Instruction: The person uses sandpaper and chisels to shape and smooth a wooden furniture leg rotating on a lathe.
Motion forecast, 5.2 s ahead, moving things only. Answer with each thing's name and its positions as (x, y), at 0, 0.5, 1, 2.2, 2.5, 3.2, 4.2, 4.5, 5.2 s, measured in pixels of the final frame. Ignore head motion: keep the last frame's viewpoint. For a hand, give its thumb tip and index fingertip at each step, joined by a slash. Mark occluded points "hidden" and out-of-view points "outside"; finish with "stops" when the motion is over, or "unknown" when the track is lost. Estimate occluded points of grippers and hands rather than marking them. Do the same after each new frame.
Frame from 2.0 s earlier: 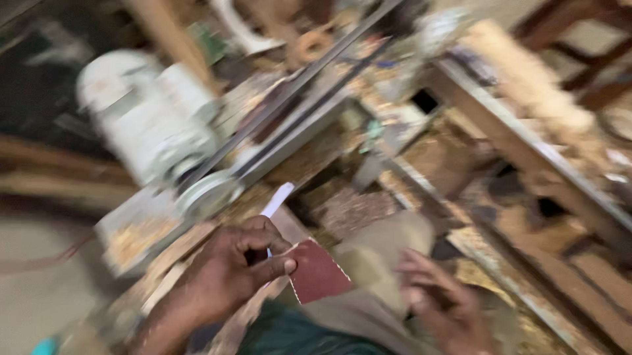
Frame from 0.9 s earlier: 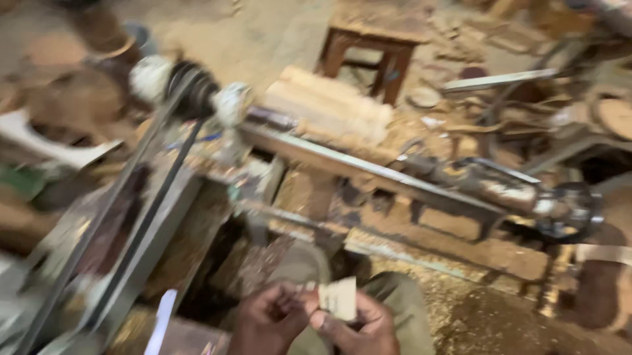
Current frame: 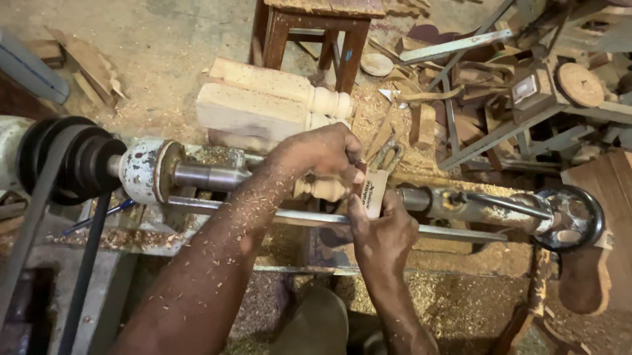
red sandpaper piece with printed cream backing: (371, 193) (375, 194) (376, 196) (389, 190) (383, 196) (390, 188) (381, 190) (380, 194) (277, 176)
left hand: (357, 182)/(356, 173) (361, 186)/(363, 178) (364, 189)/(363, 179) (374, 184)/(373, 171) (369, 184)/(375, 172) (366, 184)/(365, 179) (363, 186)/(357, 173) (351, 161)/(354, 153) (281, 189)/(276, 188)
right hand: (361, 193)/(376, 197) (363, 198)/(380, 200) (364, 199)/(380, 201) (370, 199)/(374, 196) (367, 193)/(374, 193) (368, 192)/(377, 193) (363, 198)/(370, 195) (362, 200)/(373, 198) (255, 257)/(300, 201)

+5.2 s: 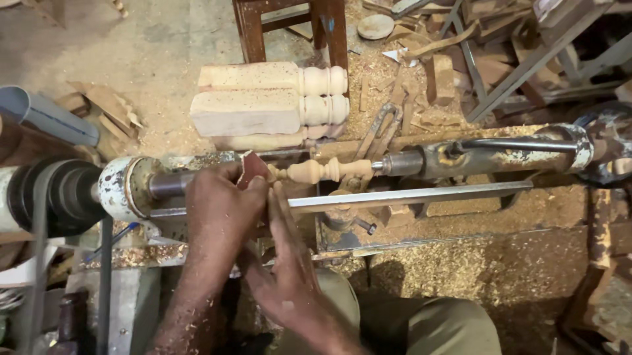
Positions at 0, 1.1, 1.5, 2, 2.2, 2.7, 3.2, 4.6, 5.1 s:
red sandpaper piece with printed cream backing: (253, 170) (233, 180) (256, 161) (240, 172) (236, 177) (318, 157) (299, 158) (313, 165) (301, 161)
left hand: (259, 182)/(257, 182) (245, 177)/(230, 196) (263, 167)/(250, 172) (249, 177)/(240, 191) (245, 180)/(238, 196) (271, 146)/(267, 168) (283, 154)/(300, 152) (296, 156)/(305, 146) (286, 153)/(297, 151)
right hand: (243, 254)/(277, 191) (283, 286)/(271, 199) (251, 282)/(277, 182) (261, 297)/(275, 192) (273, 290)/(271, 195) (311, 189)/(308, 179) (296, 185)/(300, 182) (298, 176)/(306, 173) (291, 186)/(297, 184)

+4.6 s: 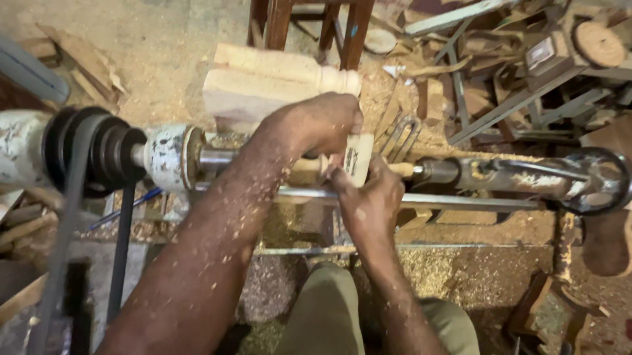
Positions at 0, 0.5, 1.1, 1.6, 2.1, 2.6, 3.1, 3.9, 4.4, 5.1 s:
red sandpaper piece with printed cream backing: (354, 159) (343, 153) (339, 158) (347, 155) (339, 157) (342, 141) (297, 145) (309, 134) (312, 133) (304, 131)
left hand: (338, 148)/(346, 140) (329, 144)/(339, 144) (324, 144)/(327, 149) (336, 150)/(339, 153) (332, 157)/(326, 150) (327, 149)/(302, 159) (306, 157)/(298, 150) (305, 144)/(293, 136) (303, 144)/(293, 139) (302, 139)/(292, 145)
right hand: (344, 166)/(347, 166) (334, 175)/(335, 174) (339, 175)/(341, 169) (333, 169)/(338, 167) (337, 167)/(348, 172) (353, 181)/(348, 179) (291, 212)/(330, 169) (281, 239)/(325, 160) (285, 238)/(333, 154) (282, 249)/(317, 160)

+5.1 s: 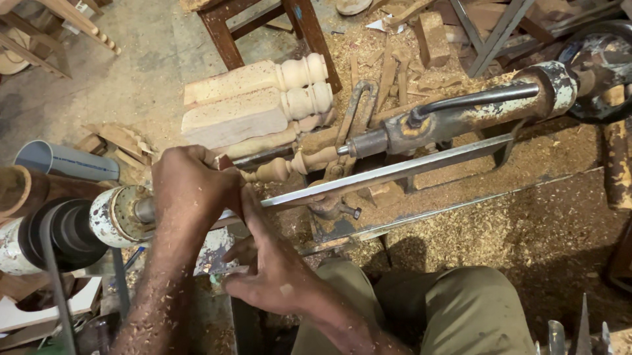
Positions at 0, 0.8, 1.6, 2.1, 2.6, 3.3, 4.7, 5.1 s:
red sandpaper piece with printed cream backing: (224, 164) (223, 168) (209, 189) (331, 159) (341, 150) (354, 138) (307, 210) (323, 281)
left hand: (231, 169)/(223, 179) (229, 180)/(223, 183) (217, 186)/(207, 195) (287, 171)/(291, 166) (325, 151)/(325, 145) (328, 141)/(332, 135) (310, 223)/(302, 204) (334, 277)/(335, 266)
right hand: (228, 283)/(250, 185) (229, 285)/(243, 179) (254, 279)/(243, 201) (321, 182)/(323, 173) (330, 163)/(350, 156) (334, 162)/(345, 155) (324, 221)/(318, 208) (340, 270)/(329, 265)

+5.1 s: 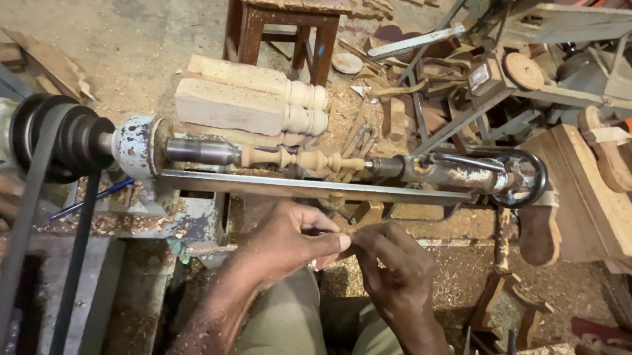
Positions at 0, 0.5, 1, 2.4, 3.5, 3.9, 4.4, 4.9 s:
red sandpaper piece with printed cream backing: (338, 248) (367, 239) (353, 189) (342, 158) (344, 158) (342, 156) (338, 151) (344, 149)
left hand: (344, 248)/(341, 243) (347, 252)/(344, 236) (338, 175)/(347, 170) (335, 147)/(327, 147) (333, 146)/(330, 149) (326, 146)/(332, 145) (331, 147)/(337, 138) (338, 137)/(340, 132)
right hand: (359, 241)/(360, 231) (364, 244)/(358, 241) (346, 202)/(348, 195) (335, 165)/(347, 171) (337, 166)/(347, 173) (339, 165)/(349, 170) (328, 159)/(340, 160) (335, 159)/(346, 165)

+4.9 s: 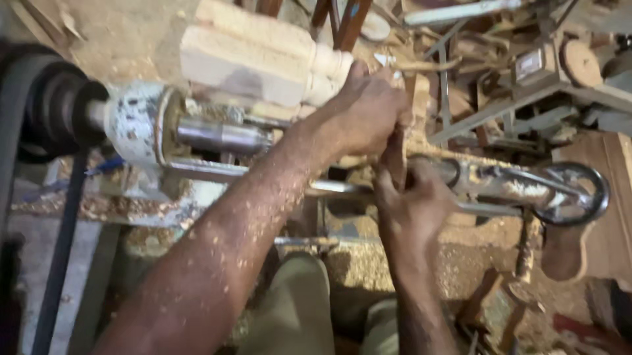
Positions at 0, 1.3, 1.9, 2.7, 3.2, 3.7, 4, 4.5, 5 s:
red sandpaper piece with printed cream backing: (396, 158) (376, 165) (340, 162) (334, 164) (330, 164) (297, 177) (329, 154) (343, 150) (327, 157)
left hand: (389, 142)/(393, 136) (369, 143)/(363, 148) (323, 150)/(330, 152) (326, 150)/(323, 151) (322, 151)/(323, 153) (303, 159)/(295, 164) (316, 148)/(316, 138) (325, 142)/(338, 133) (314, 144)/(317, 146)
right hand: (384, 169)/(396, 178) (370, 182)/(371, 187) (336, 183)/(332, 183) (336, 185)/(331, 179) (328, 181)/(331, 174) (322, 196)/(314, 169) (331, 175)/(337, 185) (339, 165)/(342, 171) (319, 166)/(336, 180)

